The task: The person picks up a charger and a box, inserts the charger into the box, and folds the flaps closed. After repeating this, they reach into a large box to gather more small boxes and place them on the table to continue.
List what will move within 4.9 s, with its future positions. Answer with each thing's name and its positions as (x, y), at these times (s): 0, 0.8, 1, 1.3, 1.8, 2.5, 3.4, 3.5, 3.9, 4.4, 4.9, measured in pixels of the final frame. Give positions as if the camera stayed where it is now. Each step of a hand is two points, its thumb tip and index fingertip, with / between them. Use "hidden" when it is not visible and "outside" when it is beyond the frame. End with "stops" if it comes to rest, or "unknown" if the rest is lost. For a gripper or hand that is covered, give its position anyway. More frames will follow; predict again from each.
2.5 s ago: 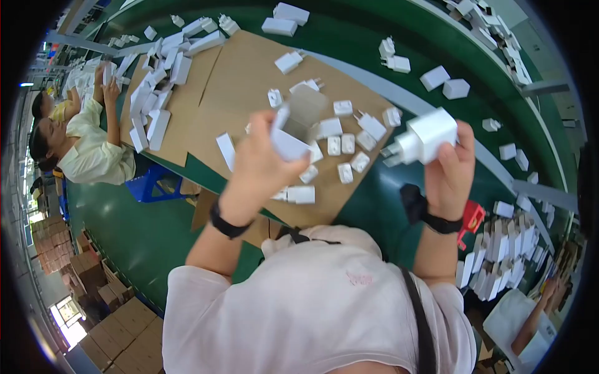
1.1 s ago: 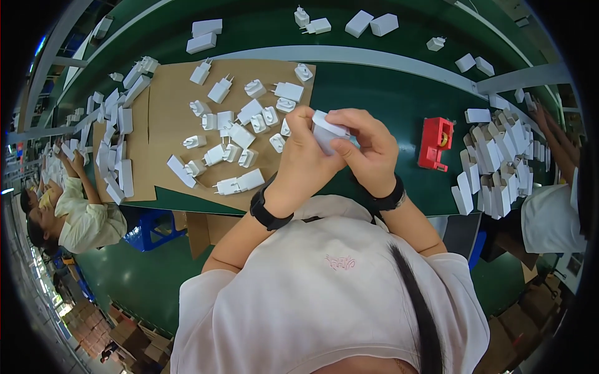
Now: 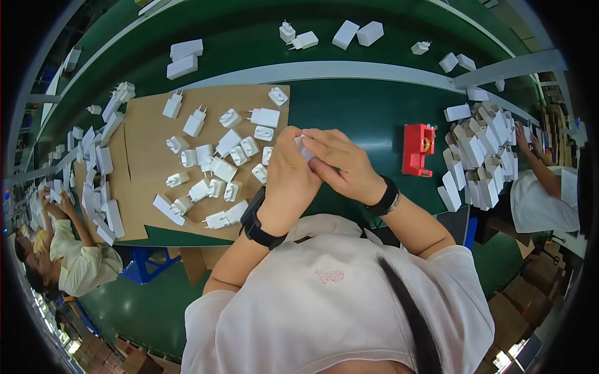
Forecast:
small white box: (305, 148) (355, 41) (383, 39) stops
white charger: (305, 41) (305, 41) (319, 44) (332, 82) (356, 89) (339, 99) stops
white charger: (421, 48) (421, 48) (421, 48) (421, 48) (421, 48) (440, 34) (369, 143) (350, 184) (380, 247) (346, 178) hidden
small white box: hidden hidden hidden hidden hidden hidden (253, 155) (294, 146) (318, 150) (324, 145) (325, 158)
left hand: (313, 160)/(298, 131) (131, 209)/(121, 210) (129, 207)/(120, 209) (111, 219)/(102, 218) (113, 155)/(99, 158) (105, 164)/(103, 170) (271, 186)/(244, 170) (302, 189)/(275, 164) (325, 211)/(302, 190) (343, 199)/(316, 174) (360, 203)/(335, 162)
right hand: (314, 166)/(303, 142) (347, 33)/(339, 14) (332, 48)/(322, 31) (345, 92)/(333, 73) (367, 89)/(359, 91) (412, 41)/(422, 29) (379, 159)/(380, 106) (359, 191)/(372, 133) (381, 218)/(398, 157) (349, 205)/(343, 165) (353, 189)/(349, 176)

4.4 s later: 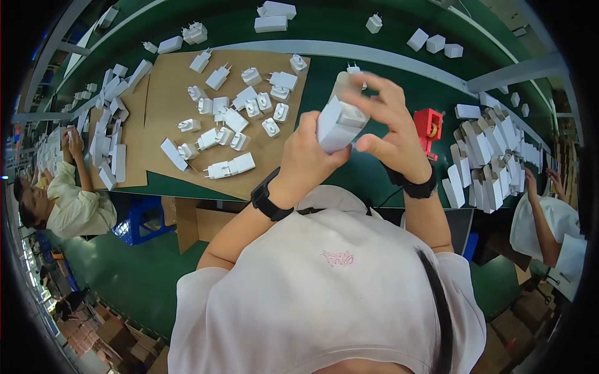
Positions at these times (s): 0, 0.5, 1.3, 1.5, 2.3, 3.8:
small white box: (337, 124) (360, 116) (348, 125) (337, 110) (378, 34) (378, 34)
white charger: (374, 23) (374, 23) (374, 23) (374, 23) (395, 27) (272, 151)
left hand: (347, 149)/(323, 117) (362, 151)/(343, 106) (343, 149)/(326, 107) (341, 142)/(323, 102) (121, 167)/(107, 164) (300, 174)/(266, 127)
right hand: (351, 141)/(348, 97) (356, 125)/(354, 115) (360, 124)/(351, 109) (345, 130)/(338, 107) (399, 24)/(402, 12) (292, 158)/(283, 110)

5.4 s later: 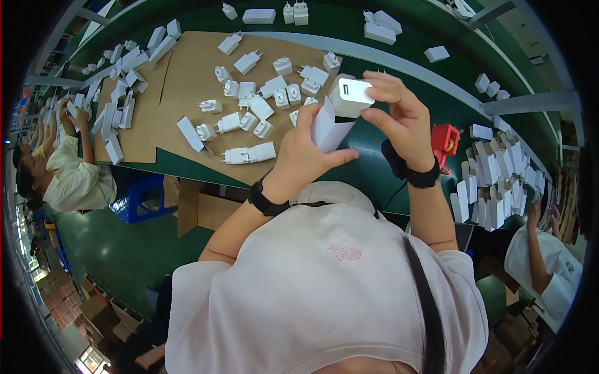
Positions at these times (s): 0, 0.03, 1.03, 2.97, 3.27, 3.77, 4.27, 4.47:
small white box: (329, 127) (330, 129) (352, 121) (461, 65) stops
white charger: (229, 11) (229, 11) (229, 11) (370, 7) (427, 24) (383, 12) (328, 94) (341, 136)
small white box: hidden hidden hidden hidden hidden (157, 50) (289, 86) (312, 91)
left hand: (353, 154)/(320, 107) (354, 156)/(322, 107) (368, 143)/(339, 96) unknown
right hand: (364, 116)/(376, 91) (367, 115)/(377, 91) (372, 120)/(372, 104) (377, 20)/(382, 8) (451, 37)/(433, 30) (424, 55)/(419, 45) (341, 102)/(324, 75) (357, 139)/(348, 95)

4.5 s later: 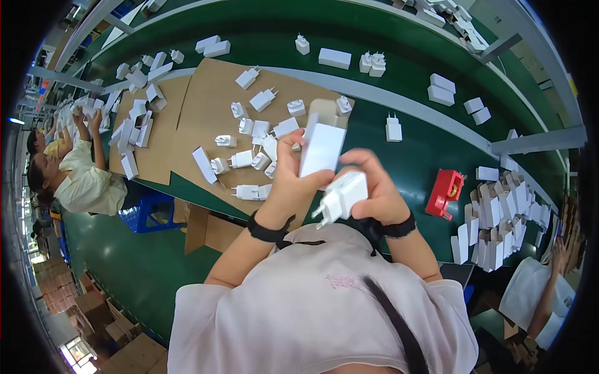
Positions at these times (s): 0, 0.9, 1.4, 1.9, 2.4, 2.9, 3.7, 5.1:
white charger: (343, 196) (362, 142) hidden hidden hidden hidden hidden hidden
small white box: (321, 148) (353, 149) (354, 175) (356, 171) (350, 171) (442, 107) hidden (474, 112)
white charger: (365, 63) (365, 63) (365, 63) (365, 63) (365, 63) (365, 63) (346, 49) (449, 163)
small white box: hidden hidden hidden hidden hidden hidden (149, 126) (351, 172)
left hand: (327, 173)/(310, 144) (347, 167)/(342, 141) (366, 179)/(352, 142) (364, 192)/(349, 149) (360, 193)/(347, 149) (167, 145)/(162, 139) (148, 138)/(139, 127) (350, 190)/(342, 165)
right hand: (356, 202)/(353, 156) (383, 164)/(388, 142) (371, 159)/(367, 150) (373, 165)/(366, 148) (366, 175)/(358, 159) (448, 97)/(449, 92) (428, 91)/(419, 75) (444, 161)/(437, 147)

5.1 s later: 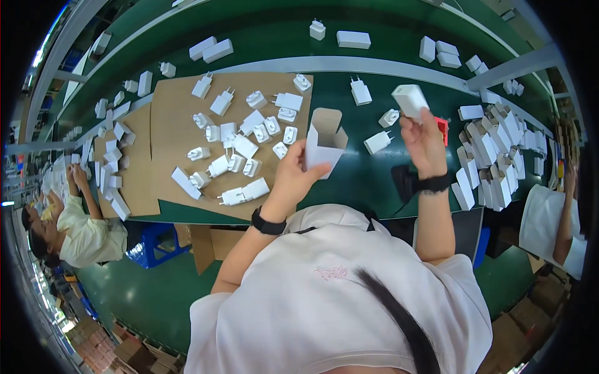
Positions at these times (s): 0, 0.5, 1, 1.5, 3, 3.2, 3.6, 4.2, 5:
white charger: (411, 102) (424, 140) hidden hidden hidden hidden hidden hidden hidden
small white box: (324, 147) (348, 152) (346, 149) (340, 159) (324, 38) (346, 36) stops
white charger: (317, 30) (317, 30) (317, 30) (317, 30) (317, 30) (318, 19) (311, 10) (166, 75) (285, 191)
small white box: hidden hidden hidden hidden hidden hidden (112, 154) (130, 120) (266, 199)
left hand: (329, 166)/(315, 143) (351, 174)/(339, 146) (350, 166)/(335, 141) (352, 168)/(335, 130) (170, 165)/(153, 157) (129, 194)/(120, 187) (116, 160)/(113, 150) (162, 135)/(140, 125) (288, 197)/(275, 162)
right hand: (419, 109)/(408, 97) (418, 133)/(394, 102) (386, 152)/(388, 105) (350, 143)/(342, 143) (336, 28)/(337, 25) (354, 28)/(354, 21) (378, 19)/(371, 6) (282, 57)/(286, 45) (327, 174)/(322, 132)

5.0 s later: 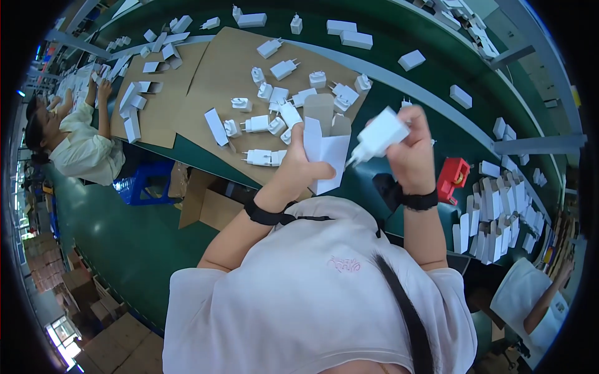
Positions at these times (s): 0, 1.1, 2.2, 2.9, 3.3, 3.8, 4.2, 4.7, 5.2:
small white box: (326, 151) (352, 141) (361, 148) (397, 118) (457, 85) (437, 64) stops
white charger: (296, 24) (296, 24) (296, 24) (296, 24) (296, 24) (296, 24) (344, 19) (392, 144) (426, 147)
small white box: hidden hidden hidden hidden (154, 80) (151, 63) (164, 90) (344, 126) (353, 142)
left hand: (336, 164)/(329, 132) (350, 157)/(347, 125) (373, 172)/(353, 122) (320, 118)/(301, 85) (161, 77)/(154, 73) (161, 59)/(156, 62) (152, 88)/(168, 81) (335, 129)/(330, 110) (361, 161)/(340, 132)
right hand: (388, 151)/(393, 118) (377, 152)/(385, 126) (384, 134)/(376, 121) (411, 97)/(412, 87) (461, 78)/(464, 74) (350, 39)/(346, 18) (349, 24)/(348, 13) (396, 164)/(406, 125) (435, 157)/(436, 123)

